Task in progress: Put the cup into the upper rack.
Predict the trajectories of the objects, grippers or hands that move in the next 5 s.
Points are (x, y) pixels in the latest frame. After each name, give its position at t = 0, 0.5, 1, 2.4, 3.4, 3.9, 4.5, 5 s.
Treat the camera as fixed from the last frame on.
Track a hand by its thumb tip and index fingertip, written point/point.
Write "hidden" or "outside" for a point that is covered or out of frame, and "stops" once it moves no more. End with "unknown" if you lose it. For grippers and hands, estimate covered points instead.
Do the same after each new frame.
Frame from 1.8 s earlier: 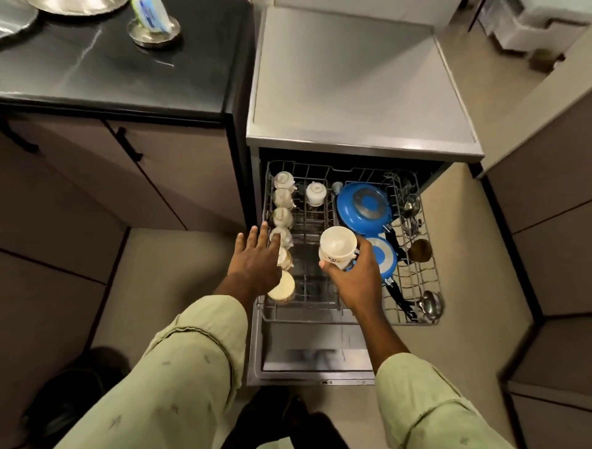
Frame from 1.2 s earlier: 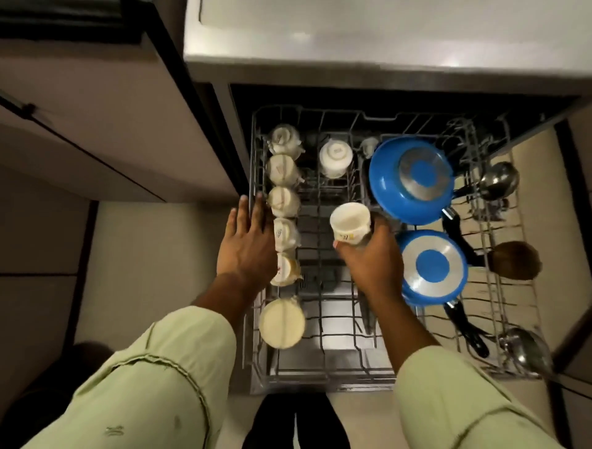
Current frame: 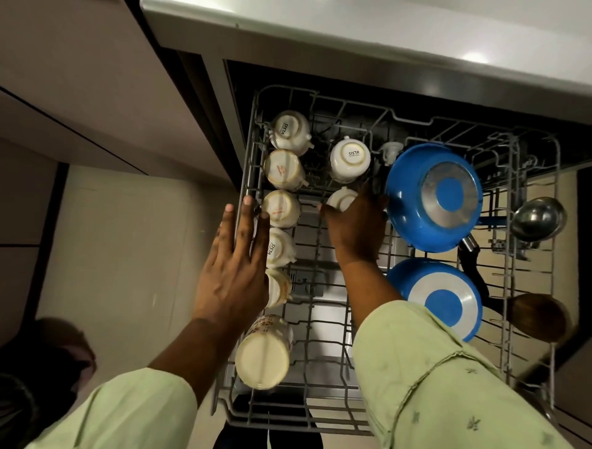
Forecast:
small white ceramic teacup: (342, 201) (340, 217) (338, 217) (341, 214) stops
left hand: (257, 270)/(258, 212) (255, 264)/(257, 208) (255, 265)/(258, 207) (255, 266)/(260, 209) (260, 368)/(258, 292) outside unknown
right hand: (318, 203)/(361, 186) (326, 234)/(357, 209) (352, 218)/(353, 200) (332, 234)/(357, 195) (312, 319)/(354, 277) (107, 448)/(202, 348) unknown

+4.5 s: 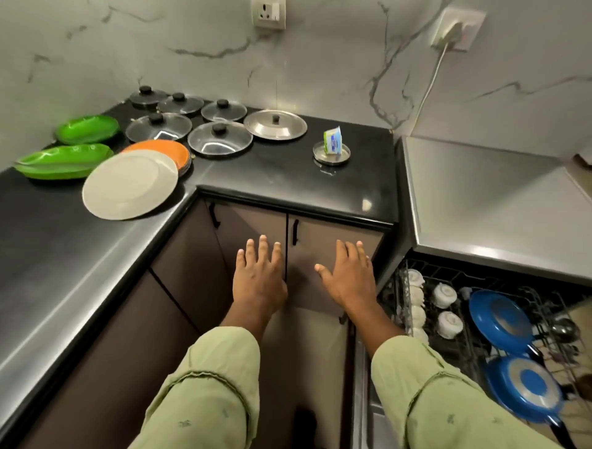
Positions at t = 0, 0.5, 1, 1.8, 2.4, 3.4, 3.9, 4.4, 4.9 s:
plastic cup with blue and green label: (333, 141) (333, 141) (333, 141) (334, 139) (341, 132) (340, 162) (350, 189) (361, 253) (414, 347)
left hand: (282, 273)/(276, 235) (285, 209)/(284, 184) (297, 185)/(294, 163) (291, 186)/(298, 158) (292, 188)/(298, 159) (294, 182)/(295, 160) (312, 220)/(312, 197) (308, 283)/(310, 251) (363, 377)/(362, 329)
right hand: (318, 262)/(342, 237) (318, 196)/(335, 182) (331, 161)/(347, 156) (324, 140)/(341, 143) (338, 134)/(338, 138) (347, 163)/(346, 165) (369, 176)/(354, 192) (378, 245)/(367, 248) (443, 352)/(430, 348)

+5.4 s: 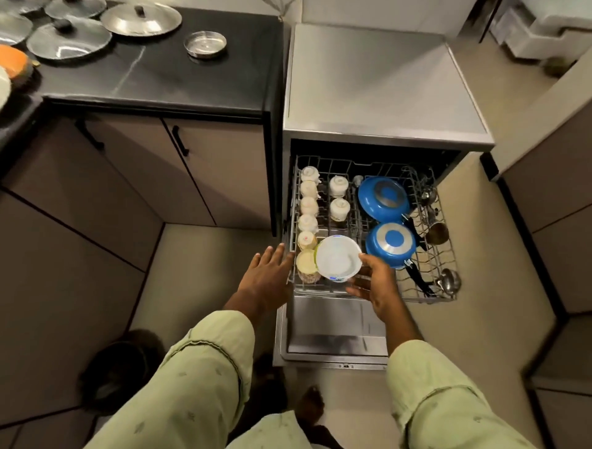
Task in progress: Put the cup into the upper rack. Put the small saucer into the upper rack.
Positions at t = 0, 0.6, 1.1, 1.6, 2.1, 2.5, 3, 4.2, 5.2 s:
plastic cup with blue and green label: (338, 258) (351, 243) (343, 230) stops
left hand: (293, 280)/(293, 244) (302, 244)/(300, 219) (299, 236)/(295, 215) (300, 236)/(295, 216) (304, 234)/(296, 216) (306, 237)/(300, 212) (307, 253)/(300, 224) (147, 159)/(134, 119) (170, 86)/(159, 57)
right hand: (360, 256)/(353, 260) (362, 237)/(368, 240) (338, 221)/(350, 221) (333, 214)/(346, 217) (342, 219)/(352, 215) (344, 232)/(354, 226) (333, 254)/(344, 239) (171, 142)/(198, 112) (198, 54)/(211, 60)

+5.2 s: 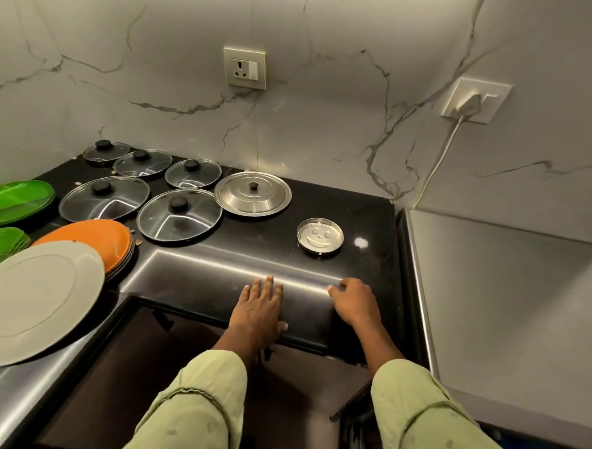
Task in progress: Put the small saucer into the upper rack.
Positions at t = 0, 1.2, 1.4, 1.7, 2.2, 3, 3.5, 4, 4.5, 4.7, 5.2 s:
small steel saucer with smiley face: (320, 235) (315, 238) (321, 242) (331, 251) (351, 299) outside outside outside outside outside outside
left hand: (287, 319)/(280, 276) (276, 291)/(290, 246) (275, 291)/(290, 245) (280, 291)/(291, 250) (315, 349)/(309, 292) outside outside outside outside outside outside
right hand: (331, 285)/(340, 283) (332, 247)/(336, 245) (329, 253)/(334, 256) (345, 269)/(342, 267) (373, 323)/(367, 319) outside outside outside outside outside outside

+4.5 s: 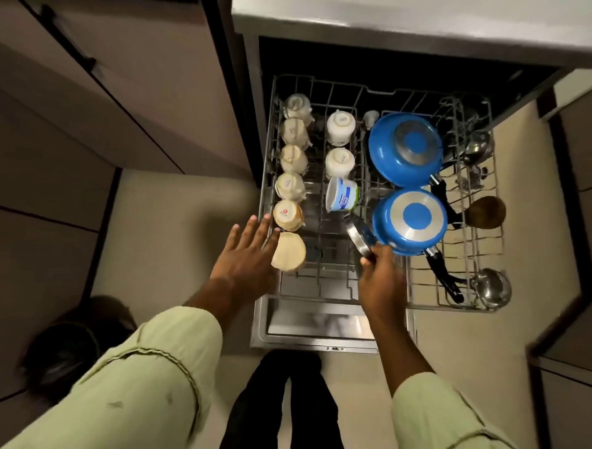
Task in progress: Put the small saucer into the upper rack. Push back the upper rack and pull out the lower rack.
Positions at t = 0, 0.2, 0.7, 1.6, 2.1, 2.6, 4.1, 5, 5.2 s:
small steel saucer with smiley face: (362, 238) (353, 240) (341, 238) (340, 240) (341, 105) stops
upper wire dishwasher rack: (381, 190) (381, 190) (381, 190) (381, 190) (381, 190) (381, 190) (373, 202) (375, 148) (377, 140)
left hand: (280, 263)/(278, 220) (281, 262)/(280, 222) (280, 264)/(278, 229) (282, 263)/(278, 228) (300, 292)/(302, 262) (322, 332)/(312, 293) (334, 304)/(317, 293) (339, 238)/(327, 212) (339, 227)/(330, 199)
right hand: (371, 259)/(374, 252) (346, 267)/(356, 253) (330, 267)/(327, 248) (330, 268)/(331, 226) (348, 271)/(367, 246) (394, 332)/(415, 301) (399, 298)/(430, 295) (388, 239)/(424, 219) (390, 228)/(424, 206)

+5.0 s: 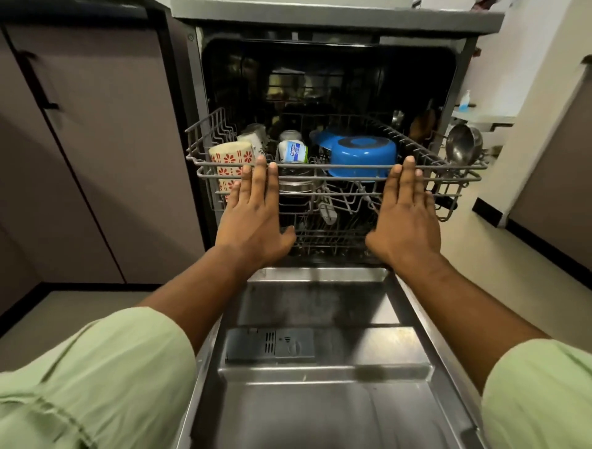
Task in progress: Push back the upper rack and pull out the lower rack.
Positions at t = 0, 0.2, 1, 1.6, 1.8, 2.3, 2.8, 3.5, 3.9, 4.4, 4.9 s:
upper wire dishwasher rack: (328, 162) (329, 158) (320, 138) (314, 134) (313, 135) (314, 134) (320, 141) stops
left hand: (297, 221)/(267, 158) (297, 215)/(273, 152) (295, 173)/(274, 128) (291, 169)/(274, 123) (291, 169)/(274, 123) (290, 166)/(274, 124) (288, 227)/(283, 195) (291, 251)/(283, 223) (291, 255)/(285, 231) (285, 277)/(283, 253) (290, 323)/(284, 283)
right hand: (373, 230)/(401, 161) (372, 220)/(396, 155) (350, 179)/(363, 131) (345, 169)/(356, 124) (344, 170)/(355, 126) (344, 169)/(356, 126) (354, 218)/(362, 179) (345, 253)/(350, 223) (346, 253)/(350, 234) (355, 275)/(359, 264) (366, 310)/(372, 293)

